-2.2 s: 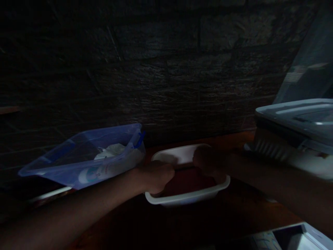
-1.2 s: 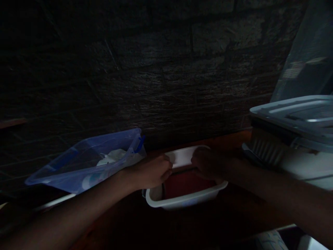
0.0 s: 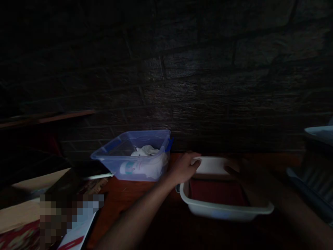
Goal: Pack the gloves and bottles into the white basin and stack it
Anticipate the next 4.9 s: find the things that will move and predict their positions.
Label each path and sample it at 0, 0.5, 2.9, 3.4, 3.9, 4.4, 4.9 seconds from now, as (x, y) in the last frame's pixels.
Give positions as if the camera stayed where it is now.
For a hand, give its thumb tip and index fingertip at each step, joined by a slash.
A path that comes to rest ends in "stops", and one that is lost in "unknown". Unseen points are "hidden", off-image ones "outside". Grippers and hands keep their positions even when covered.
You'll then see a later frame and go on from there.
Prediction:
white latex gloves: (146, 151) (146, 151) (214, 141) (202, 148) (202, 161) (211, 152) (214, 151)
left hand: (200, 160)/(202, 156) (191, 152)/(195, 150) (193, 122)/(201, 129) (197, 134)/(200, 131) (205, 138)/(202, 144) (201, 132)/(201, 138) (201, 133)/(197, 142)
right hand: (226, 164)/(224, 156) (212, 156)/(209, 147) (225, 113)/(232, 126) (215, 143)/(214, 139) (204, 146)/(206, 148) (213, 127)/(209, 132) (215, 123)/(211, 132)

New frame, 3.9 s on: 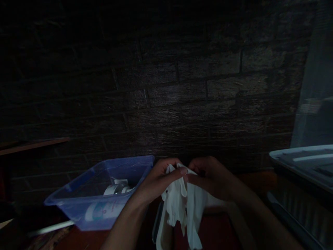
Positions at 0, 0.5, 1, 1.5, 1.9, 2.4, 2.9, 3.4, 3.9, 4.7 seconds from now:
white latex gloves: (183, 198) (193, 185) (196, 185) (191, 189) (190, 188) (169, 169) (170, 174) (173, 187) (194, 194) (199, 182)
left hand: (186, 169)/(183, 175) (182, 162)/(183, 169) (182, 164)/(179, 173) (175, 154)/(172, 162) (171, 150)/(167, 158) (153, 143)/(150, 153) (148, 143)/(146, 154) (173, 154)/(169, 164) (187, 170)/(184, 157) (181, 166)/(181, 159)
right hand: (185, 178)/(189, 180) (192, 157)/(190, 162) (194, 153)/(192, 162) (188, 177)/(185, 178) (189, 193)/(183, 184) (192, 187)/(190, 189) (191, 198)/(195, 198) (189, 187)/(188, 164) (197, 154)/(195, 162) (192, 164)/(196, 174)

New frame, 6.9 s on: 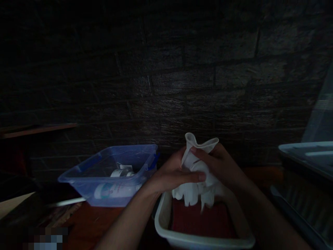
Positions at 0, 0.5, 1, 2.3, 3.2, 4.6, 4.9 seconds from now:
white latex gloves: (198, 174) (210, 154) (208, 159) (188, 172) (190, 176) (193, 173) (191, 172)
left hand: (206, 175)/(204, 153) (206, 173)/(201, 180) (195, 206)/(202, 187) (180, 143)/(181, 147) (188, 146)/(189, 147) (190, 146)/(194, 147) (187, 145)/(192, 144)
right hand: (192, 150)/(193, 159) (215, 129)/(213, 143) (215, 129)/(215, 145) (193, 159)/(189, 151) (192, 154)/(191, 145) (199, 147)/(199, 140) (200, 144)/(202, 137)

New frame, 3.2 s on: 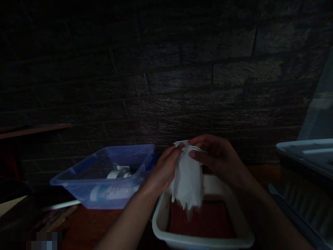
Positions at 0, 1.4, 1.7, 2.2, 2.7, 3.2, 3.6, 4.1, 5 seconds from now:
white latex gloves: (188, 176) (192, 173) (189, 172) (188, 173) (190, 175) (196, 178) (190, 176) (194, 183) (182, 174)
left hand: (186, 145)/(187, 147) (188, 145)/(193, 147) (185, 144)/(190, 143) (184, 144)/(189, 144) (184, 147)/(191, 148) (200, 161)/(199, 147) (191, 151)/(191, 150) (188, 150)/(183, 154) (153, 141)/(145, 132)
right hand: (190, 153)/(189, 144) (197, 146)/(197, 139) (198, 143)/(200, 136) (196, 148)/(196, 141) (191, 152)/(193, 152) (194, 150)/(194, 149) (194, 147)/(194, 147) (191, 156)/(186, 152) (207, 195)/(199, 183)

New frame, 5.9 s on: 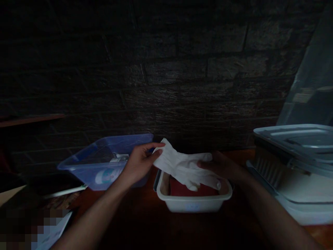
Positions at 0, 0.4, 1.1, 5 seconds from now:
white latex gloves: (185, 167) (181, 164) (188, 156) (195, 191)
left hand: (166, 151)/(167, 146) (185, 142)/(193, 143) (179, 128)/(180, 125) (191, 184)/(195, 185)
right hand: (198, 164)/(195, 155) (187, 168)/(187, 148) (194, 174)/(188, 166) (191, 176)/(194, 174)

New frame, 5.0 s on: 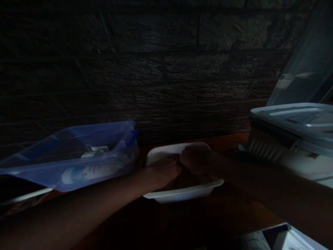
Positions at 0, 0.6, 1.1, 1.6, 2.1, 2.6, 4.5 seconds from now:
left hand: (180, 173)/(185, 174) (176, 176)/(181, 175) (157, 182)/(162, 185) (165, 161)/(170, 164) (158, 150)/(160, 144) (154, 158)/(158, 149) (139, 158)/(147, 149)

